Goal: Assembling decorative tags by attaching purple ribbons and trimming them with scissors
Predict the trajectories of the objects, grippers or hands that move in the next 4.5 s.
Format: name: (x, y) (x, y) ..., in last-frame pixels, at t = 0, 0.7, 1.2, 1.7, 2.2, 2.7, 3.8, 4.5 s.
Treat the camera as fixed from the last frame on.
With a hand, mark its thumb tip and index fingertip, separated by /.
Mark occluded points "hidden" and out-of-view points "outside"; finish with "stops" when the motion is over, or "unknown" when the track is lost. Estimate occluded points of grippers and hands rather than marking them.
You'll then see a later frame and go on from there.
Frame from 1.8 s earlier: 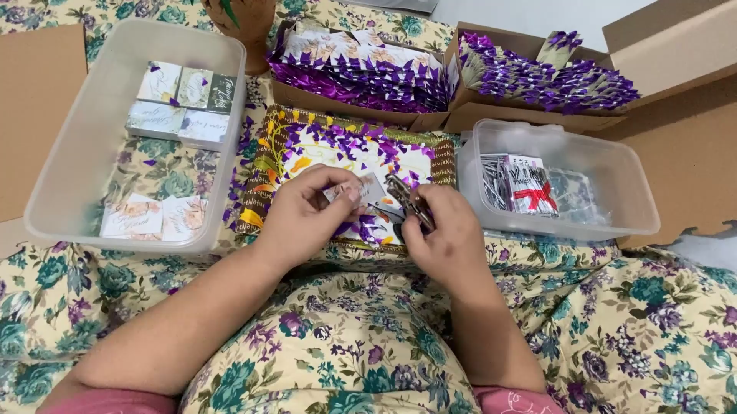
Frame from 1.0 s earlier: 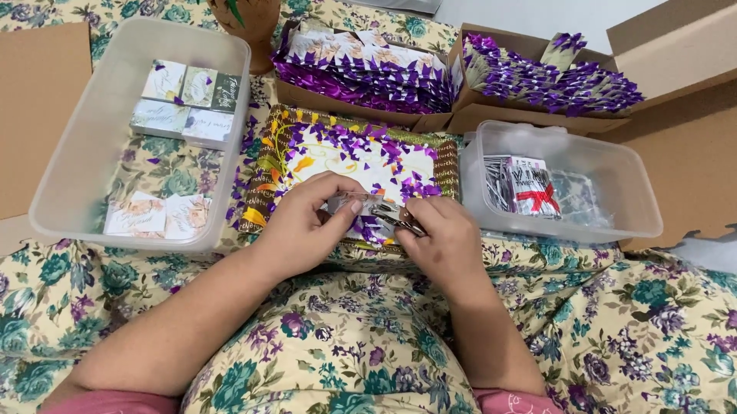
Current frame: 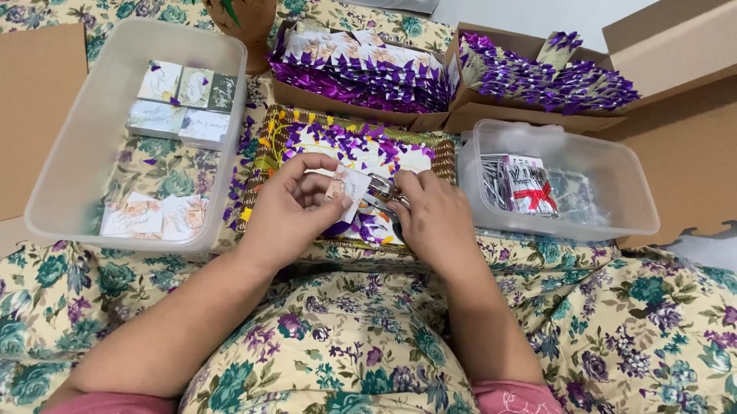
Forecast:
white floral paper tag: (349, 192) (353, 195) (368, 215) (372, 219) (371, 227) (369, 235) (366, 246) (366, 246)
short purple ribbon piece: hidden hidden (393, 188) (388, 190) (377, 204) (372, 207) (376, 211) (377, 213)
left hand: (345, 204)/(337, 171) (350, 206)/(347, 167) (362, 220)/(366, 185) (366, 224)/(369, 186) (373, 226)/(372, 190) (371, 221)/(370, 205) (369, 223)/(372, 217) (370, 223)/(372, 215)
right hand: (393, 205)/(398, 182) (368, 227)/(369, 216) (405, 199)/(402, 187) (398, 199)/(398, 191) (391, 207)/(386, 201) (387, 215)/(387, 208) (388, 221)/(382, 217) (384, 222)/(382, 213)

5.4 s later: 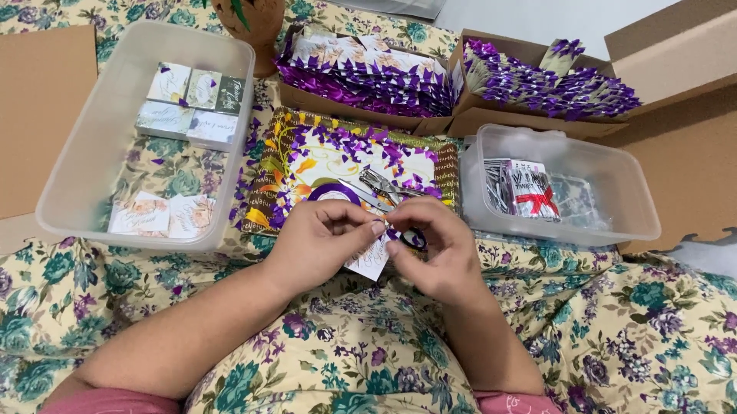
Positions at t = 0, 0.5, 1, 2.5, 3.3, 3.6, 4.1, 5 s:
short purple ribbon piece: (383, 223) (399, 238) (394, 237) (381, 224) (379, 232) (388, 227) (393, 237) (396, 243)
left hand: (375, 232)/(379, 226) (382, 249)/(388, 244) (375, 237)/(385, 234) (374, 228)/(376, 220) (376, 226)/(377, 218) (381, 233)/(381, 223) (380, 237)/(385, 230) (380, 244)/(382, 238)
right hand: (384, 243)/(390, 216) (414, 208)/(411, 199) (396, 230)/(395, 228) (388, 228)/(384, 220) (385, 238)/(385, 231) (393, 239)/(398, 225) (410, 224)/(398, 214) (404, 235)/(398, 238)

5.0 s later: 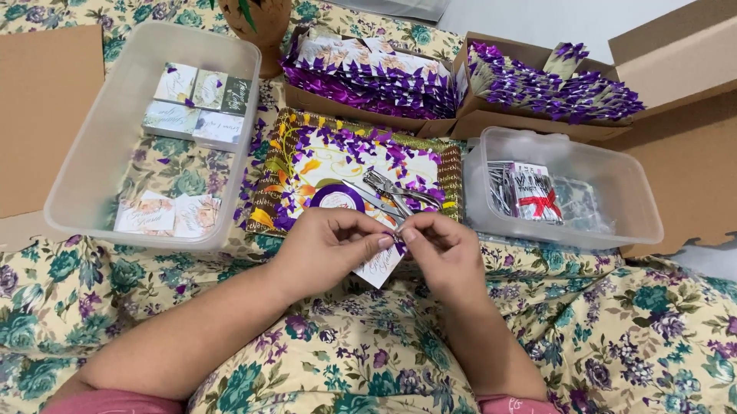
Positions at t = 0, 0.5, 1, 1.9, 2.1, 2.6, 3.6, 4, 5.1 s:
white floral paper tag: (379, 263) (379, 261) (378, 258) (381, 261) (380, 265) (375, 262) (378, 260) (379, 259) (385, 249)
short purple ribbon piece: (398, 244) (394, 237) (390, 234) (396, 234) (395, 240) (387, 230) (387, 232) (386, 231) (393, 230)
left hand: (383, 245)/(385, 239) (382, 244)/(388, 238) (381, 240)/(387, 231) (382, 242)/(388, 231) (385, 248)/(388, 237) (386, 231)/(386, 220) (378, 242)/(387, 229) (378, 241)/(385, 212) (380, 246)/(389, 199)

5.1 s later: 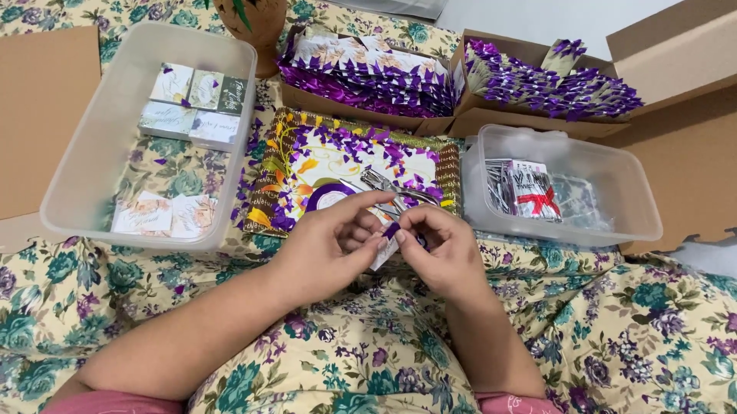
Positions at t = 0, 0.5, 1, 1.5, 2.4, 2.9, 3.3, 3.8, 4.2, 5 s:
white floral paper tag: (383, 248) (378, 241) (379, 246) (379, 234) (381, 57) (309, 43) (304, 45) hidden hidden hidden
short purple ribbon piece: (390, 230) (386, 222) (386, 226) (382, 216) hidden hidden hidden hidden hidden hidden
purple ribbon spool: (330, 199) (330, 199) (330, 199) (330, 199) (330, 199) (330, 199) (330, 199) (347, 212) (343, 207) (330, 172)
left hand: (378, 246)/(386, 199) (372, 236)/(376, 188) (377, 242)/(381, 197) (373, 228)/(376, 188) (367, 218)/(376, 188) (371, 222)/(383, 201) (370, 225)/(382, 207) (350, 205)/(357, 186) (355, 229)/(341, 154) (332, 194)/(315, 128)
right hand: (401, 239)/(400, 241) (398, 232)/(395, 234) (395, 230)/(395, 237) (406, 225)/(396, 209) (403, 69)/(403, 59) (330, 50)/(328, 46) (313, 60)/(302, 51) (296, 46)/(294, 41) (361, 139)/(358, 126) (359, 249)/(352, 216)

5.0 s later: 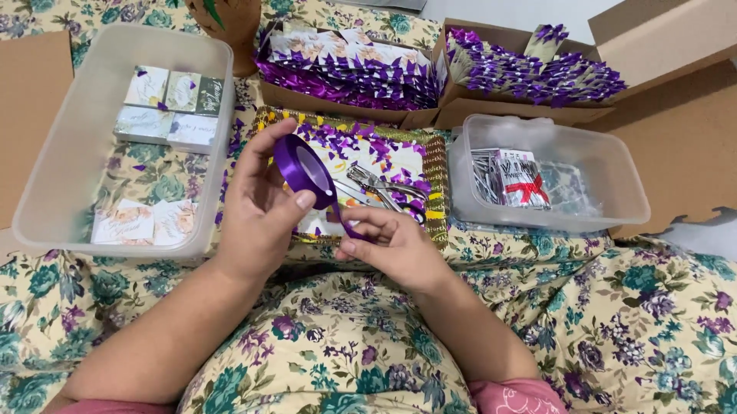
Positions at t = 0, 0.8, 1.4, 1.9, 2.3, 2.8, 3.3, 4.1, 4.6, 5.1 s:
purple ribbon spool: (305, 171) (303, 188) stops
left hand: (313, 194)/(293, 127) (353, 233)/(358, 198) (351, 233)/(362, 234) (368, 243)/(382, 231) (370, 243)/(383, 234) (348, 209)/(369, 184) (367, 247)/(372, 185) (363, 250)/(378, 214) (361, 245)/(367, 230) (351, 247)/(368, 247)
right hand: (347, 248)/(338, 215) (371, 253)/(367, 221) (410, 239)/(403, 229) (405, 228)/(413, 211) (387, 227)/(399, 203) (405, 208)/(407, 201) (404, 211)/(407, 204) (400, 216)/(401, 210) (404, 213)/(395, 209) (396, 215)/(392, 223)

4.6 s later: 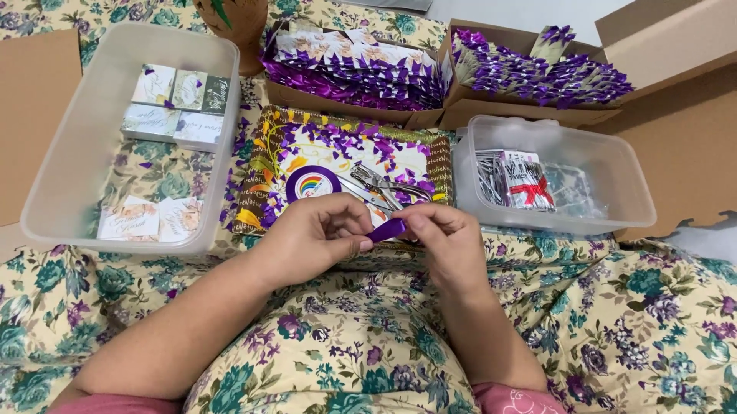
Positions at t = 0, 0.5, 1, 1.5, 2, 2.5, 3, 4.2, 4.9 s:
black-handled scissors: (380, 206) (380, 206) (389, 202) (385, 200) (400, 187) (439, 186) (421, 242) (401, 266) (416, 251)
left hand: (364, 244)/(371, 230) (354, 246)/(371, 246) (346, 224)/(358, 200) (347, 221)/(359, 196) (348, 226)/(352, 188) (350, 226)/(358, 184) (344, 221)/(354, 179) (348, 269)/(371, 227) (353, 235)/(368, 197)
right hand: (408, 213)/(399, 209) (400, 215)/(395, 223) (408, 223)/(402, 204) (397, 224)/(387, 202) (424, 221)/(407, 214) (406, 226)/(410, 213) (422, 269)/(442, 251) (404, 311)/(385, 259) (394, 284)/(398, 258)

